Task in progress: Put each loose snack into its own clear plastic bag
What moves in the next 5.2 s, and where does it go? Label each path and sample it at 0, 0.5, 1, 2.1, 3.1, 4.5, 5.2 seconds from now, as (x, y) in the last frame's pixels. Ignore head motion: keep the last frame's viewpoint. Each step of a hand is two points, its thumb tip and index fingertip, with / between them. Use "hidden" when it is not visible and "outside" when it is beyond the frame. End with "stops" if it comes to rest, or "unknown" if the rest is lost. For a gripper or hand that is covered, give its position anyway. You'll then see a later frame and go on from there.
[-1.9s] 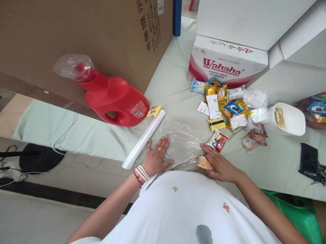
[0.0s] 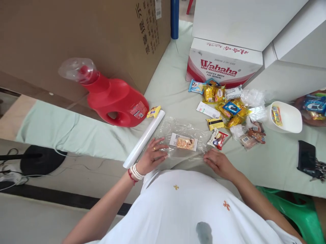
orange snack in clear wrapper: (185, 143) (185, 143) (182, 139) (190, 143) (212, 145) (285, 115) (285, 115)
white snack packet: (175, 140) (175, 140) (176, 139) (185, 142) (210, 140) hidden hidden
clear plastic sheet: (184, 144) (185, 132) (175, 135) (194, 141) (218, 141) (286, 116) (286, 116)
clear plastic sheet: (237, 131) (237, 131) (237, 131) (237, 131) (237, 131) (205, 139) (203, 132)
left hand: (165, 155)/(167, 158) (174, 132)/(172, 133) (173, 133)/(173, 123) (185, 143)/(187, 141) (205, 143)/(205, 134) (205, 133)/(202, 138) (198, 142)/(199, 142)
right hand: (204, 159)/(202, 161) (197, 129)/(198, 128) (188, 144)/(178, 143) (201, 139)/(196, 135) (214, 145)/(211, 138) (210, 144)/(204, 144) (200, 135)/(199, 137)

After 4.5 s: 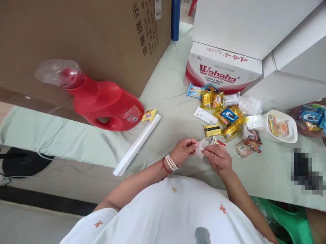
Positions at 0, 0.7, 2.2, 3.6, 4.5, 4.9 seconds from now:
clear plastic sheet: (202, 147) (199, 140) (186, 138) (193, 145) (188, 146) (191, 140)
left hand: (201, 143)/(198, 146) (194, 151)/(195, 151) (195, 151)/(192, 155) (193, 146)/(192, 149) (183, 137)/(179, 138) (181, 134)/(176, 135)
right hand: (207, 154)/(200, 154) (196, 144)/(195, 146) (200, 147)/(198, 152) (200, 147)/(199, 149) (193, 142)/(193, 144) (210, 146)/(210, 148)

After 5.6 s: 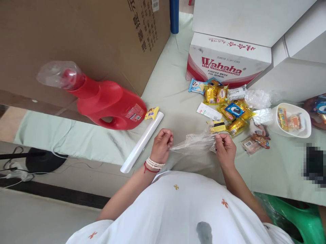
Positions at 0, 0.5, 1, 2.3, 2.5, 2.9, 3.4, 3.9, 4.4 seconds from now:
clear plastic sheet: (195, 142) (198, 145) (202, 144) (190, 148) (187, 145) (195, 142) (191, 141) (191, 141) (191, 131)
red and white snack packet: (214, 145) (214, 145) (214, 145) (214, 145) (214, 145) (214, 145) (240, 148) (191, 138) (191, 138)
left hand: (171, 131)/(170, 136) (180, 131)/(181, 136) (197, 135)/(191, 142) (168, 137)/(171, 141) (162, 135)/(164, 136) (181, 144)/(185, 137) (188, 152)/(187, 136) (169, 159)/(178, 145) (175, 134)/(172, 139)
right hand: (218, 136)/(217, 140) (221, 136)/(220, 141) (223, 137)/(222, 142) (209, 122)/(208, 126) (214, 122)/(214, 128) (222, 124)/(221, 121) (244, 154)/(242, 140) (198, 159)/(195, 140) (208, 132)/(208, 135)

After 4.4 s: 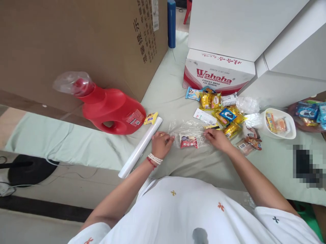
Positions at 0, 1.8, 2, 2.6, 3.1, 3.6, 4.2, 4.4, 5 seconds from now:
clear plastic sheet: (188, 134) (192, 136) (206, 140) (272, 119) (275, 121) stops
red and white snack packet: (188, 142) (190, 138) (205, 141) (271, 119) (274, 120) stops
clear plastic sheet: (249, 131) (249, 131) (249, 131) (249, 131) (236, 134) (202, 144) (193, 145) (192, 138) (204, 150)
left hand: (173, 138)/(171, 143) (193, 143)/(191, 138) (204, 153)/(202, 137) (178, 150)/(173, 142) (193, 146)/(191, 144) (191, 140)/(187, 142) (188, 141)/(185, 143) (175, 134)/(172, 137) (179, 134)/(176, 138)
right hand: (205, 135)/(205, 138) (195, 137)/(190, 138) (206, 140)/(201, 137) (280, 115)/(281, 117) (233, 137)/(231, 137) (216, 138)/(217, 141) (200, 141)/(199, 145) (209, 149)/(209, 153) (233, 141)/(226, 142)

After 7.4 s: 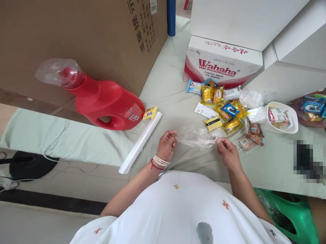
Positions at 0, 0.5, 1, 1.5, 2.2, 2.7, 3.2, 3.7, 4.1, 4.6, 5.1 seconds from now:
clear plastic sheet: (198, 138) (206, 149) (198, 146) (188, 147) (188, 147) (188, 147) (188, 147) (188, 147) (188, 147) (189, 146) (190, 140)
golden yellow snack packet: (232, 125) (232, 125) (232, 125) (235, 120) (203, 136) (190, 145) (190, 150) stops
blue cookie packet: (230, 110) (230, 110) (230, 110) (230, 110) (230, 110) (230, 110) (233, 121) (211, 135) (189, 144) (189, 144) (190, 134)
left hand: (177, 140)/(176, 134) (200, 140)/(194, 130) (175, 128)/(175, 137) (184, 147)/(186, 139) (180, 152)/(177, 133) (167, 151)/(173, 140) (158, 167)/(169, 160) (163, 171)/(173, 163) (159, 175)/(175, 169) (165, 143)/(166, 145) (176, 136)/(182, 133)
right hand: (217, 141)/(216, 143) (216, 158)/(215, 155) (222, 148)/(220, 149) (228, 121)/(239, 122) (207, 142)/(204, 133) (191, 150)/(187, 139) (230, 124)/(235, 120) (223, 135)/(221, 137) (204, 151)/(206, 146) (215, 154)/(213, 155) (199, 169)/(196, 168)

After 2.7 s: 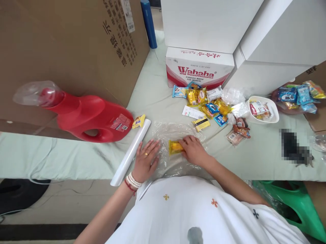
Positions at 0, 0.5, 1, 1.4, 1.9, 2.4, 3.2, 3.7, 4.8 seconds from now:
clear plastic sheet: (177, 148) (177, 148) (177, 148) (177, 148) (180, 148) (180, 142) (179, 141) (179, 141) (179, 147)
blue cookie packet: (220, 119) (220, 118) (197, 134) (179, 146) (179, 146) (179, 136) (180, 139) (179, 149) (181, 153)
left hand: (158, 156)/(162, 144) (150, 173)/(160, 164) (157, 177)/(165, 167) (153, 182)/(168, 173) (155, 148)/(156, 150) (164, 139)/(171, 136) (180, 141)/(179, 134) (181, 145)/(180, 142) (179, 146)/(180, 148)
right hand: (182, 152)/(178, 141) (218, 121)/(222, 117) (208, 133)/(208, 135) (193, 151)/(196, 145) (204, 152)/(203, 153) (192, 169)/(190, 169) (197, 149)/(198, 152) (196, 161)/(193, 160) (180, 133)/(178, 123)

